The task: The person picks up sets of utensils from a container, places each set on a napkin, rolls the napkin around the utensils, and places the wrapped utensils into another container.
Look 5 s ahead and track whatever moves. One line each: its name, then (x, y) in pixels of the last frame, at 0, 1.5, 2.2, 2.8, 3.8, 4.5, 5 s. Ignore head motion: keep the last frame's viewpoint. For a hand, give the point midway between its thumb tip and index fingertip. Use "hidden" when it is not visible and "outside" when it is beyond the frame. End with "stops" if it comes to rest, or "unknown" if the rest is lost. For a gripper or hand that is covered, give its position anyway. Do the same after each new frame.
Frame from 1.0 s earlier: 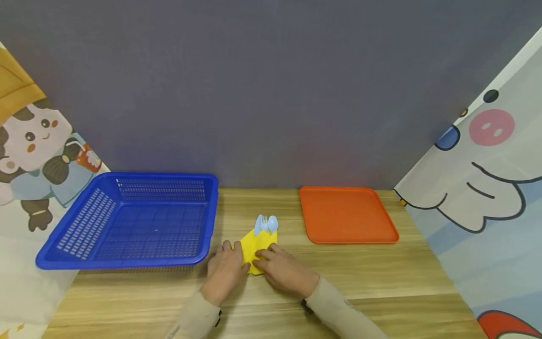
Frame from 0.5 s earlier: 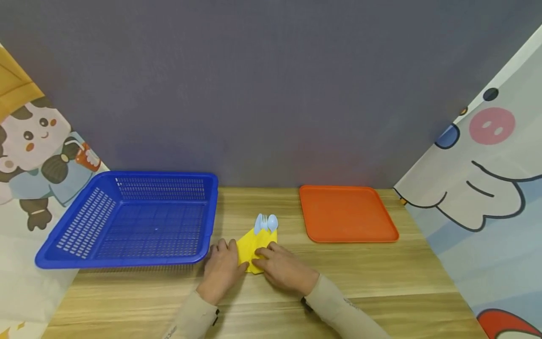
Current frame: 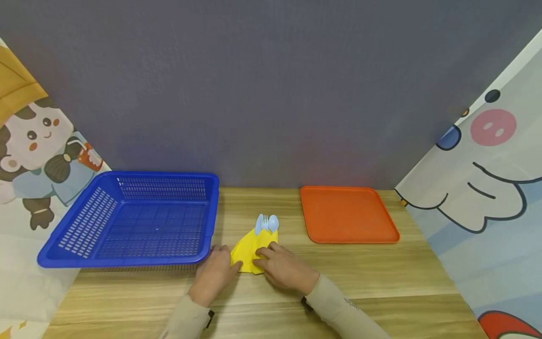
left hand: (236, 263) (264, 257) (273, 262) (272, 263) (269, 264) (263, 253) (270, 258)
right hand: (260, 269) (266, 264) (275, 252) (281, 261) stops

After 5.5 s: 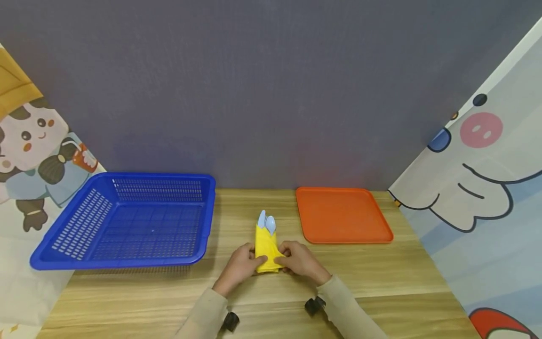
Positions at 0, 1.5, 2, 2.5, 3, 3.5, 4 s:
yellow napkin bundle with light blue utensils: (267, 243) (260, 236) (258, 241) (257, 243) (253, 233) stops
left hand: (265, 257) (267, 253) (265, 260) (264, 262) (263, 249) stops
right hand: (279, 262) (277, 263) (275, 271) (276, 269) (277, 258) (270, 250) (270, 254)

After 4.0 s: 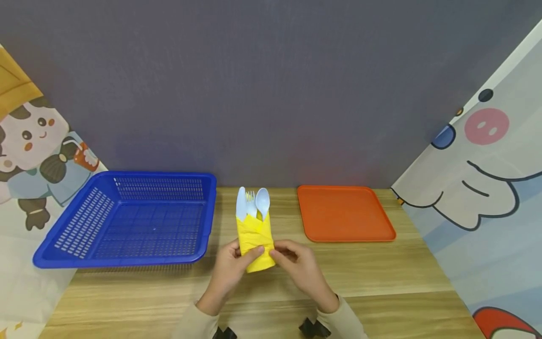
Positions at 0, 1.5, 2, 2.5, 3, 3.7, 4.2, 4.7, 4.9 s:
yellow napkin bundle with light blue utensils: (254, 231) (261, 240) (263, 239) (267, 238) (263, 235) (259, 232) (255, 229) (200, 193) (187, 198)
left hand: (264, 248) (263, 254) (263, 256) (266, 256) (264, 257) (260, 252) (256, 250) (203, 212) (189, 212)
right hand: (271, 253) (274, 269) (277, 267) (279, 268) (277, 265) (273, 262) (271, 259) (281, 256) (282, 257)

